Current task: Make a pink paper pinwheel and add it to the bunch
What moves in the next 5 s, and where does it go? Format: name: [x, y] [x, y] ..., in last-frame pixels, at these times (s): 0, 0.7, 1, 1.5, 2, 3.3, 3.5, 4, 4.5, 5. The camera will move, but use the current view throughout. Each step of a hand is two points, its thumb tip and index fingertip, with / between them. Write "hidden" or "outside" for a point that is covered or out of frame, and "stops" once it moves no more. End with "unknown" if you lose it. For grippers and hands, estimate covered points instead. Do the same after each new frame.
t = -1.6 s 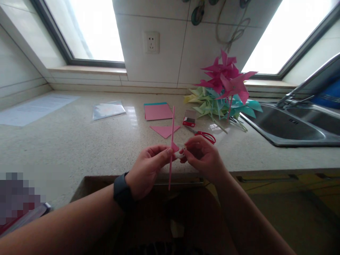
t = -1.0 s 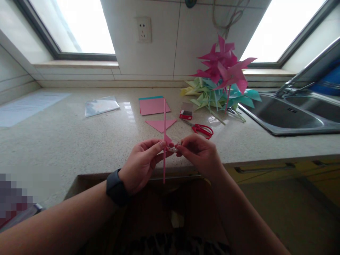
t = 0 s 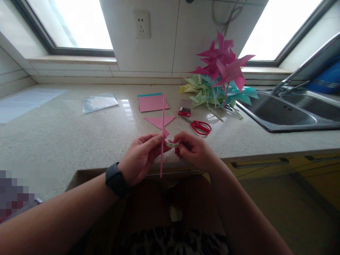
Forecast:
left hand: [165, 135]/[169, 136] [166, 134]/[167, 136] [170, 138]/[170, 140] [172, 140]/[172, 141] [169, 138]/[170, 140] [163, 136]/[168, 138] [163, 135]/[167, 138] [171, 140]/[170, 143] [167, 137]/[169, 140] [170, 140]/[170, 143]
right hand: [177, 148]/[174, 146] [175, 148]/[174, 154] [181, 151]/[175, 154] [175, 150]/[170, 157] [183, 152]/[177, 157] [176, 151]/[171, 153] [176, 148]/[171, 151] [176, 146]/[179, 153] [178, 147]/[175, 155] [179, 144]/[177, 151]

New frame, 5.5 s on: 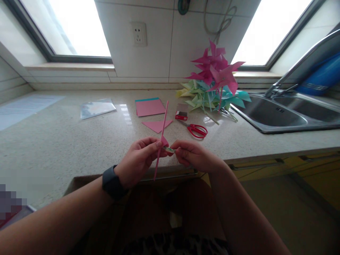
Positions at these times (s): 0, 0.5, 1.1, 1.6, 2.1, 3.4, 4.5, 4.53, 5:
right hand: [174, 151]/[171, 156] [173, 152]/[169, 151] [170, 154]/[174, 157] [175, 150]/[170, 151] [174, 152]/[170, 153] [174, 152]/[175, 154] [175, 158]/[171, 157] [175, 158]/[171, 158] [176, 156]/[170, 157]

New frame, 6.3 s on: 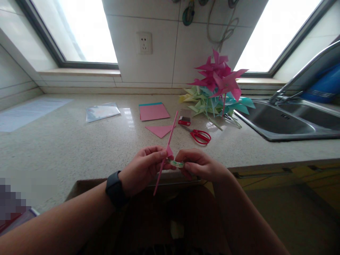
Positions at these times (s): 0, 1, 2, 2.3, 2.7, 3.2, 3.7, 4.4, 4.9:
small roll of clear tape: [177, 164] [175, 163] [174, 151] [181, 146] [178, 151] [177, 158] stops
left hand: [170, 153]/[169, 157] [169, 152]/[169, 155] [170, 150]/[171, 152] [169, 151]/[170, 154] [168, 147]/[171, 146] [173, 154]/[174, 156] stops
right hand: [183, 168]/[179, 169] [181, 166]/[177, 167] [179, 153]/[174, 143] [185, 148]/[179, 143] [181, 156]/[179, 151] [184, 160]/[182, 158] [186, 162]/[183, 158] [187, 159]/[181, 157] [185, 163]/[182, 158]

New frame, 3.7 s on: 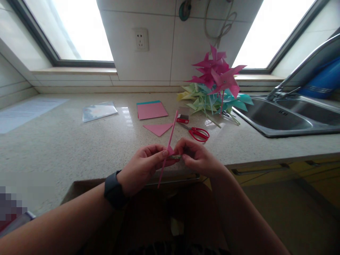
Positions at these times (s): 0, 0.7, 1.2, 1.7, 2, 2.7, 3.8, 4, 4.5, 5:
right hand: [185, 160]/[181, 156] [185, 157]/[179, 155] [183, 161]/[180, 156] [186, 159]/[181, 157] [180, 159]/[180, 156] [186, 159]/[182, 158] [186, 160]/[183, 158] [181, 158]/[182, 157] [179, 150]/[182, 150] [178, 154]/[180, 154]

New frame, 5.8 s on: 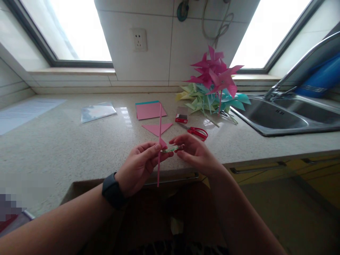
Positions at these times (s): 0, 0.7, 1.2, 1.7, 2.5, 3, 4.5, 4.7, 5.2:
rolled pink paper stick: [160, 145] [164, 145] [165, 149] [166, 149] [165, 150] [167, 152] [167, 152] [169, 151] [171, 150]
small roll of clear tape: [173, 149] [180, 149] hidden hidden [179, 153] [180, 151] [179, 149] [181, 150] [184, 150]
left hand: [164, 145]/[164, 146] [167, 147]/[167, 149] [169, 148]/[169, 152] [169, 149]/[170, 152] [169, 149]/[170, 154] [171, 151]/[172, 155] [170, 151]/[170, 149] [172, 153]/[173, 149] [175, 160]/[175, 148]
right hand: [177, 153]/[175, 143] [179, 154]/[174, 148] [177, 156]/[170, 153] [176, 155]/[167, 151] [178, 157]/[174, 152] [173, 151]/[170, 153] [168, 149]/[168, 148] [168, 149]/[167, 150] [173, 150]/[170, 150]

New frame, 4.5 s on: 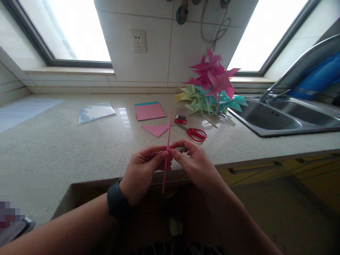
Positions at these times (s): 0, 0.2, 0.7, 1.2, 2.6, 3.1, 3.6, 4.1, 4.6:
left hand: [171, 152]/[170, 149] [172, 154]/[173, 150] [175, 160]/[175, 149] [175, 160]/[176, 148] [175, 158]/[175, 159] [173, 157]/[178, 158] [174, 158]/[175, 162] [174, 156]/[178, 161] [173, 153]/[167, 153]

